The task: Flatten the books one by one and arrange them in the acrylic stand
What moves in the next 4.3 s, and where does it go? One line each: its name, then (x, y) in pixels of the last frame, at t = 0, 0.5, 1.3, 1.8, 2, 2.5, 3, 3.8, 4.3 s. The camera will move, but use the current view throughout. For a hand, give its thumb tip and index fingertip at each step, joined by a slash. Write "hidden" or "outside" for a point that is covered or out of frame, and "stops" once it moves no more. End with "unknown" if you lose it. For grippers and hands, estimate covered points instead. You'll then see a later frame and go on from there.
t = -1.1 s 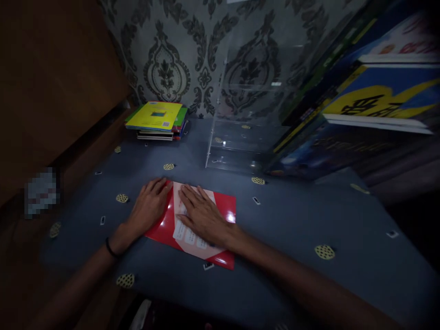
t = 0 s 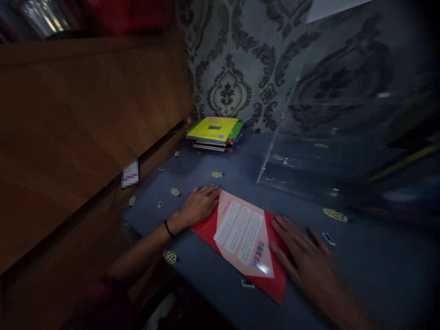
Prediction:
red children's picture book: (239, 237) (239, 229) (242, 227) (241, 224) (242, 225) (242, 224) (242, 225) (245, 221) (243, 220)
left hand: (218, 200)/(221, 191) (217, 201)/(220, 194) (215, 202)/(214, 198) (197, 195)/(209, 195) (195, 194)/(210, 195) (200, 198)/(209, 195) (207, 202)/(209, 196) (256, 258)/(262, 231) (256, 258)/(263, 231)
right hand: (273, 245)/(267, 221) (233, 264)/(226, 237) (221, 222)/(214, 206) (209, 217)/(204, 207) (203, 222)/(197, 216) (205, 254)/(197, 239) (264, 220)/(258, 203) (270, 218)/(265, 200) (312, 285)/(291, 259)

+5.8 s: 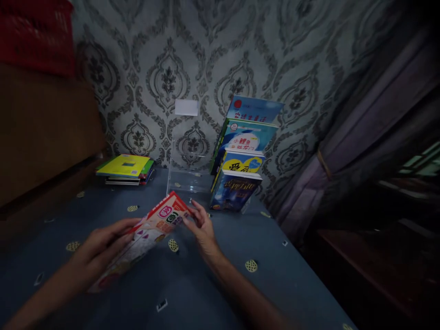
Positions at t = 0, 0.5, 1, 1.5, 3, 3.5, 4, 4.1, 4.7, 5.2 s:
red children's picture book: (143, 238) (145, 251) (152, 253) (152, 253) (152, 250) (151, 249) (152, 250) (151, 251) stops
left hand: (134, 234)/(140, 221) (128, 229)/(126, 216) (133, 224)/(138, 222) (129, 226)/(136, 208) (164, 244)/(176, 242) (151, 293)/(178, 297) (137, 267)/(157, 257) (134, 242)/(147, 233) (134, 224)/(144, 218) (134, 224)/(144, 218)
right hand: (182, 219)/(188, 202) (166, 235)/(166, 232) (171, 233)/(171, 225) (131, 229)/(131, 214) (174, 220)/(168, 211) (167, 224)/(166, 213) (169, 228)/(163, 219) (165, 230)/(159, 224) (112, 308)/(95, 308) (121, 295)/(107, 286)

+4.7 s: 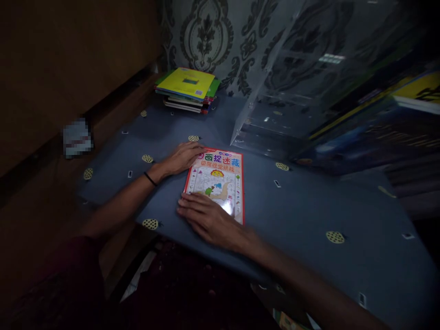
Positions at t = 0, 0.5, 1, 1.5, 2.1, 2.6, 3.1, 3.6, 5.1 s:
left hand: (198, 156)/(208, 152) (198, 156)/(208, 152) (199, 154)/(208, 151) (199, 154)/(206, 145) (207, 167)/(214, 165) (226, 179)/(234, 173) (235, 203)/(245, 201) (219, 219)/(231, 213) (211, 172)/(207, 160)
right hand: (188, 217)/(173, 211) (195, 212)/(183, 201) (208, 171)/(202, 160) (215, 165)/(212, 153) (236, 166)/(230, 156) (240, 166)/(230, 156) (239, 166)/(230, 156) (233, 189)/(227, 174) (242, 188)/(248, 168)

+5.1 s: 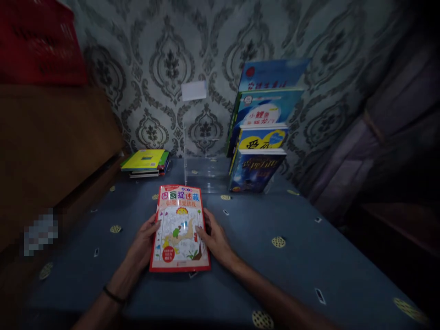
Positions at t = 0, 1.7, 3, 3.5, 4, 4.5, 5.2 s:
red children's picture book: (180, 226) (166, 228) (162, 222) (160, 223) (163, 218) stops
left hand: (166, 222)/(165, 212) (170, 193)/(167, 199) (179, 248)/(195, 245) (118, 251)/(136, 239) (118, 263)/(140, 254) (118, 273)/(141, 261) (136, 223)/(138, 218)
right hand: (196, 227)/(199, 208) (197, 207)/(196, 213) (191, 229)/(182, 229) (186, 242)/(183, 239) (198, 220)/(189, 218) stops

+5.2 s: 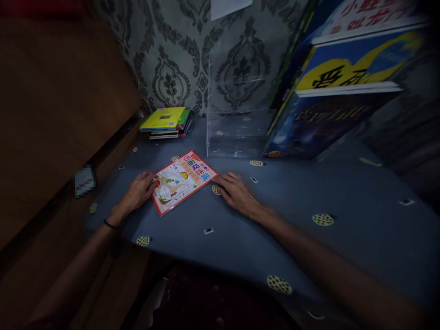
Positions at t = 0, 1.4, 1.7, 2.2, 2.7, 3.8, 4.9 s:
red children's picture book: (182, 182) (182, 181) (182, 183) (177, 186) (188, 160) (195, 149) outside
left hand: (156, 182)/(159, 178) (179, 200)/(193, 201) (167, 174)/(175, 167) (166, 165)/(165, 165) (163, 147)/(166, 146) (173, 150)/(175, 135) outside
right hand: (218, 186)/(208, 182) (215, 190)/(205, 187) (200, 205)/(191, 202) (195, 200)/(194, 196) (207, 169)/(205, 167) (222, 149)/(216, 142) outside

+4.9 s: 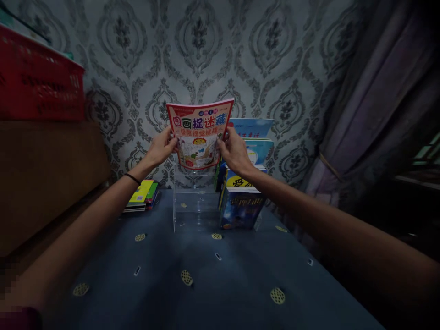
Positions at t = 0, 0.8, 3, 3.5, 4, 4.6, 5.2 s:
red children's picture book: (199, 135) (200, 137) (195, 145) stops
right hand: (216, 139)/(216, 134) (219, 143)/(217, 139) (209, 147)/(209, 136) (207, 153)/(211, 140) (210, 172)/(203, 162) (207, 176)/(201, 165) (205, 180)/(200, 170)

